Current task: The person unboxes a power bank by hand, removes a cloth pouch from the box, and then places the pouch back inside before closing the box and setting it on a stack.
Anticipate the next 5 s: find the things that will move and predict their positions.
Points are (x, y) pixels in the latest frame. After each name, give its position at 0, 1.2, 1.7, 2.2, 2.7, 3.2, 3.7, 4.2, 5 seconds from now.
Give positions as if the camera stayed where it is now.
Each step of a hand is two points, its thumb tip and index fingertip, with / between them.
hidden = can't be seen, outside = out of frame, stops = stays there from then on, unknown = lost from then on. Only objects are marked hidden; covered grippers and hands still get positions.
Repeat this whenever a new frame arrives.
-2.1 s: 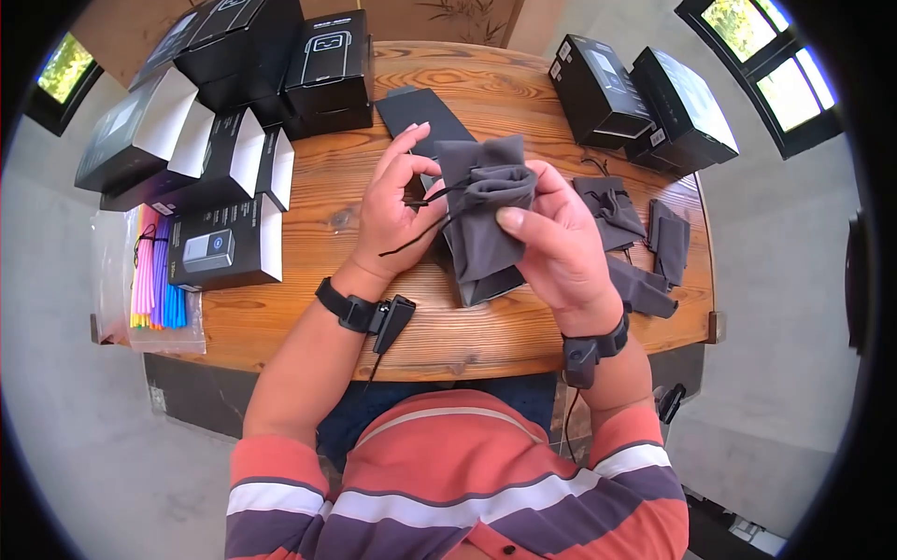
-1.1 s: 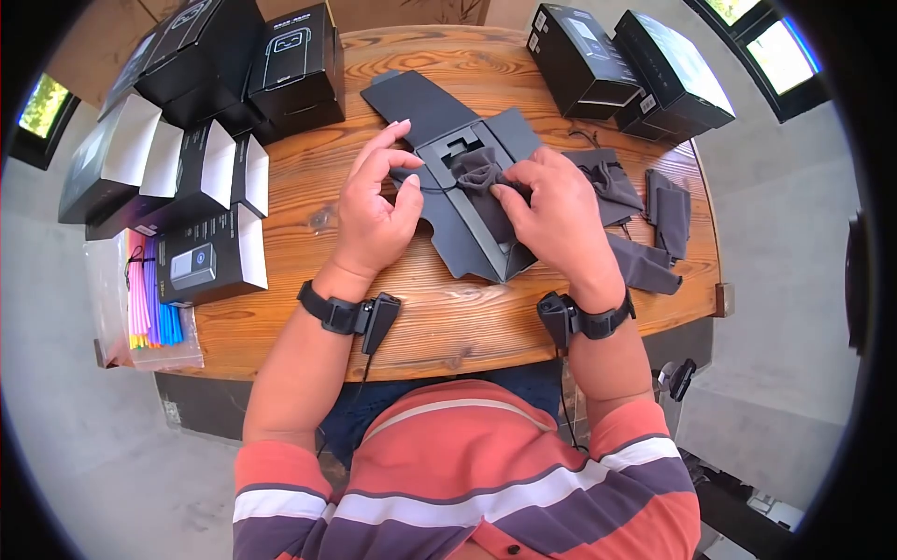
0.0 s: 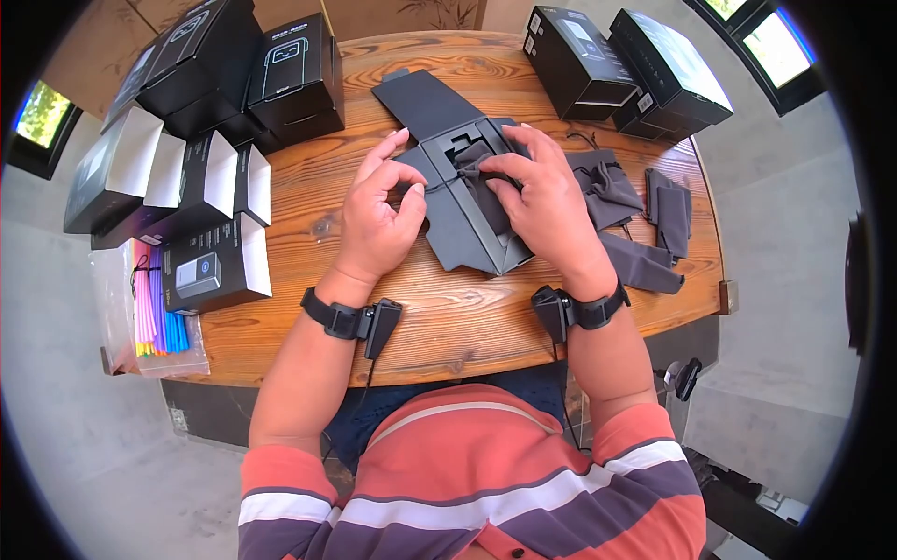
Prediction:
black box with smiley drawing: (474, 200) (462, 202) (482, 198) (463, 204) (465, 217) (473, 213) (463, 218) (457, 208) (453, 204)
left hand: (417, 187)/(418, 184) (428, 192)/(422, 170) (422, 176)/(394, 127) (448, 189)/(397, 129) (434, 184)/(408, 135) (393, 176)/(421, 164) (389, 179)/(411, 159) (385, 173)/(404, 152) (381, 171)/(400, 149)
right hand: (497, 183)/(493, 169) (485, 200)/(466, 159) (530, 142)/(542, 118) (488, 190)/(489, 173) (481, 202)/(485, 155) (515, 174)/(505, 165) (503, 294)/(461, 213) (496, 271)/(475, 222) (490, 268)/(481, 217)

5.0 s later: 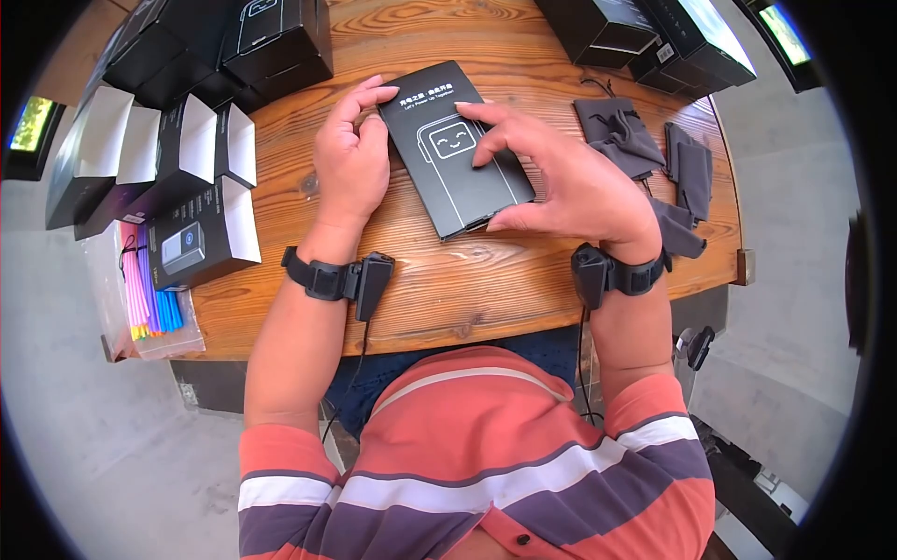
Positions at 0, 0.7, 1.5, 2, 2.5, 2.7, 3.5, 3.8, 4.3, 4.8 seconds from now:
black box with smiley drawing: (455, 150) (454, 150) (454, 149) (449, 144) (442, 143) (443, 129) (427, 119) (430, 115) (429, 113) (443, 112)
black printed power bank sleeve: (87, 157) (87, 157) (87, 157) (87, 157) (87, 157) (87, 157) (87, 157) (87, 157) (74, 166) (174, 125)
left hand: (372, 117)/(394, 92) (371, 118)/(393, 92) (373, 110)/(392, 92) (369, 117)/(389, 93) (374, 117)/(389, 91) (368, 114)/(379, 91) (230, 81)/(234, 49) (28, 231)/(22, 232) (23, 239)/(35, 230) (69, 209)/(88, 188)
right hand: (500, 222)/(489, 163) (501, 217)/(496, 163) (502, 217)/(494, 163) (488, 200)/(484, 156) (465, 226)/(469, 137) (485, 210)/(478, 129) (486, 195)/(478, 109) (497, 191)/(494, 97) (485, 178)/(482, 85) (592, 197)/(529, 74)

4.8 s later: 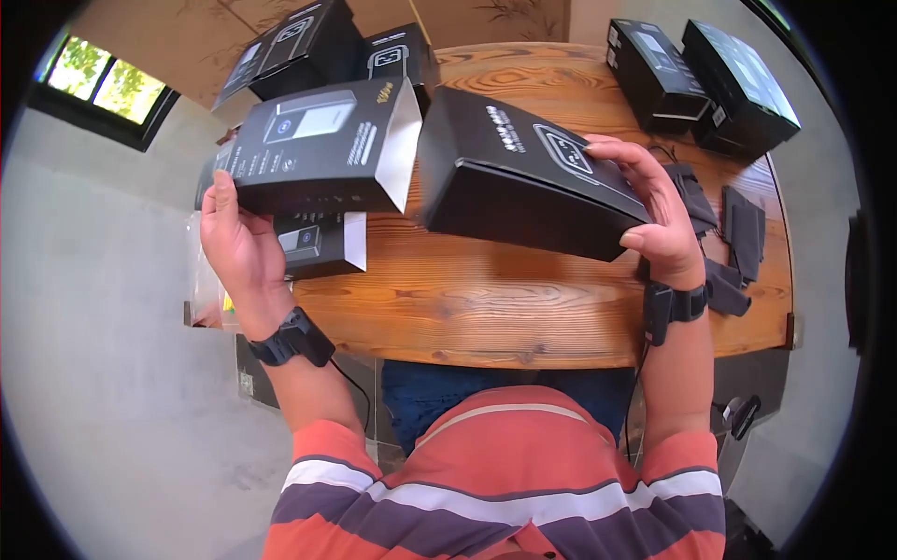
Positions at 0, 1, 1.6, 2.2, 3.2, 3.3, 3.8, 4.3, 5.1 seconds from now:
black box with smiley drawing: (526, 171) (548, 164) (580, 168) hidden hidden hidden hidden hidden hidden
black printed power bank sleeve: (320, 143) (376, 142) (440, 158) (536, 170) (659, 20) (666, 20) (668, 40) stops
left hand: (215, 179)/(235, 169) (288, 161)/(291, 153) (370, 174)/(366, 125) (479, 184)/(455, 131) (449, 145)/(466, 129) (450, 147)/(470, 132) (457, 149)/(477, 144) (485, 163)/(494, 161) (171, 194)/(165, 205)
right hand: (627, 240)/(589, 144) (596, 227)/(588, 140) (599, 218)/(608, 123) (627, 196)/(606, 109) (671, 61)/(709, 38) (673, 44)/(707, 30) (663, 87)/(679, 69) (594, 161)/(596, 162) (583, 166)/(585, 170)

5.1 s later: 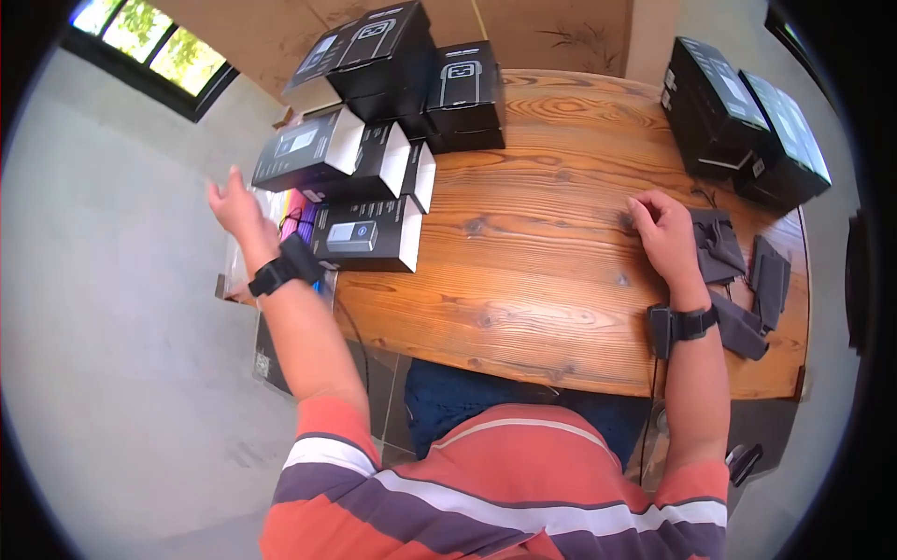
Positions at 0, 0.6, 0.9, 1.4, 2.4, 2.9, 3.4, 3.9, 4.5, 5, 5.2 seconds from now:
black printed power bank sleeve: (308, 150) (355, 152) (539, 183) (563, 196) (572, 176) (579, 180) (581, 164) (603, 146) (603, 146) (608, 129) (608, 128)
gray cloth drawstring pouch: (769, 281) (769, 281) (769, 281) (769, 281) (766, 280) (751, 195) (608, 234) (601, 232) (590, 231) (608, 215) (617, 210)
black box with smiley drawing: (464, 84) (464, 84) (464, 84) (464, 84) (464, 84) (464, 84) (464, 84) (464, 84) (467, 83) (478, 96) (484, 101)
left hand: (231, 166)/(222, 176) (239, 171)/(259, 151) (469, 133)/(478, 147) (497, 161)/(501, 176) (514, 171)/(513, 167) (526, 175)/(523, 171) (532, 170)/(528, 156) (474, 110)/(425, 107) (500, 107)/(420, 96) (507, 129)/(429, 112) (516, 145)/(437, 121)
right hand: (632, 202)/(633, 206) (638, 203)/(634, 206) (642, 197)/(638, 200) (641, 195)/(638, 194) (766, 292)/(778, 296) (750, 193)/(768, 210) (607, 241)/(629, 227) (596, 237)/(616, 229) (581, 237)/(602, 228) (601, 220)/(621, 216) (608, 209)/(630, 209)

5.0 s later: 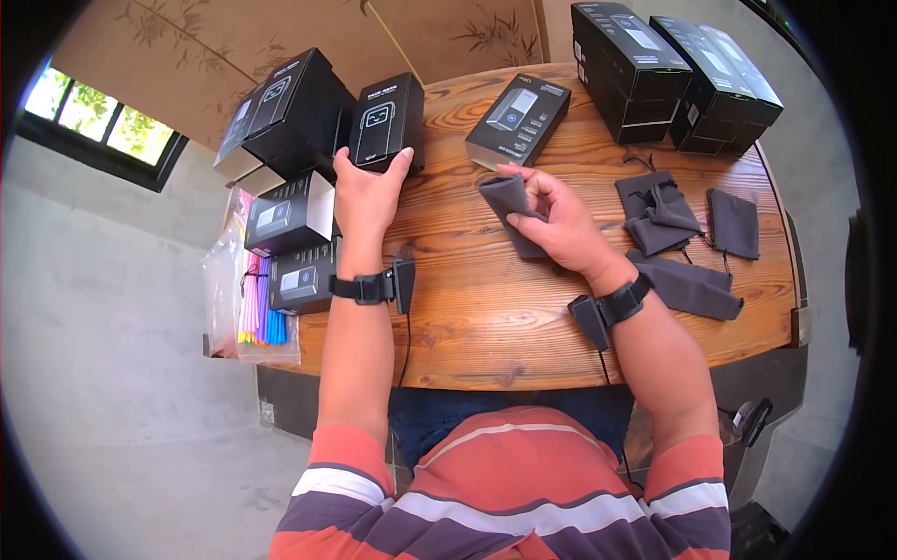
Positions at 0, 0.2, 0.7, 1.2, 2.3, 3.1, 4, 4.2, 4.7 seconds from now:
gray cloth drawstring pouch: (514, 214) (523, 206) (528, 207) (521, 219) (558, 191) (510, 257) (532, 234) (520, 204) (480, 240)
black box with smiley drawing: (385, 125) (389, 130) (394, 133) (434, 221) (494, 256) (472, 253) (487, 238) (505, 240) (502, 245)
left hand: (408, 154)/(339, 155) (415, 168)/(345, 163) (407, 173)/(349, 148) (445, 275)/(393, 231) (526, 315)/(530, 215) (395, 241)/(403, 186) (423, 247)/(418, 184) (426, 250)/(420, 184) (428, 252)/(426, 188)
right hand: (513, 220)/(533, 211) (518, 207)/(541, 201) (522, 209)/(546, 201) (513, 218)/(537, 209) (549, 189)/(567, 185) (523, 267)/(524, 237) (538, 238)/(549, 208) (532, 208)/(540, 188) (500, 258)/(498, 238)

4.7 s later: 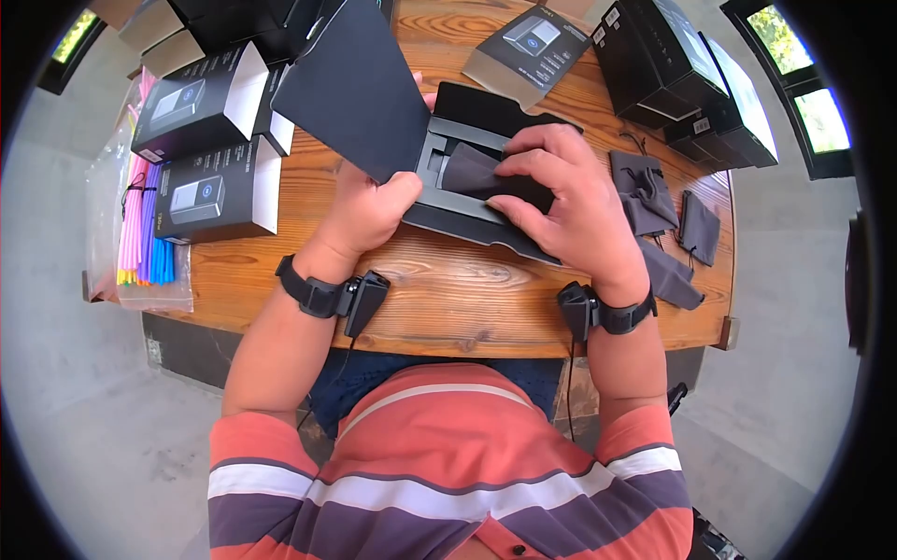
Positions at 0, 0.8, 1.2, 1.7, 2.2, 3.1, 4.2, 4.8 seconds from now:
gray cloth drawstring pouch: (484, 174) (482, 180) (499, 183) (516, 180) hidden hidden hidden hidden
black box with smiley drawing: (484, 182) (486, 177) (498, 173) (510, 177) (518, 183) (522, 189) (552, 183) (570, 175)
left hand: (400, 172)/(420, 87) (406, 172)/(428, 90) (405, 173)/(438, 98) (405, 150)/(414, 83) (353, 163)/(425, 91) (452, 165)/(451, 118) (480, 87)/(472, 47) (457, 51)/(431, 58)
right hand: (505, 201)/(512, 177) (520, 183)/(527, 175) (536, 170)/(553, 118) (548, 230)/(560, 117) (555, 194)/(554, 172) (584, 191)/(588, 171) (583, 236)/(594, 192) (592, 230)/(602, 184)

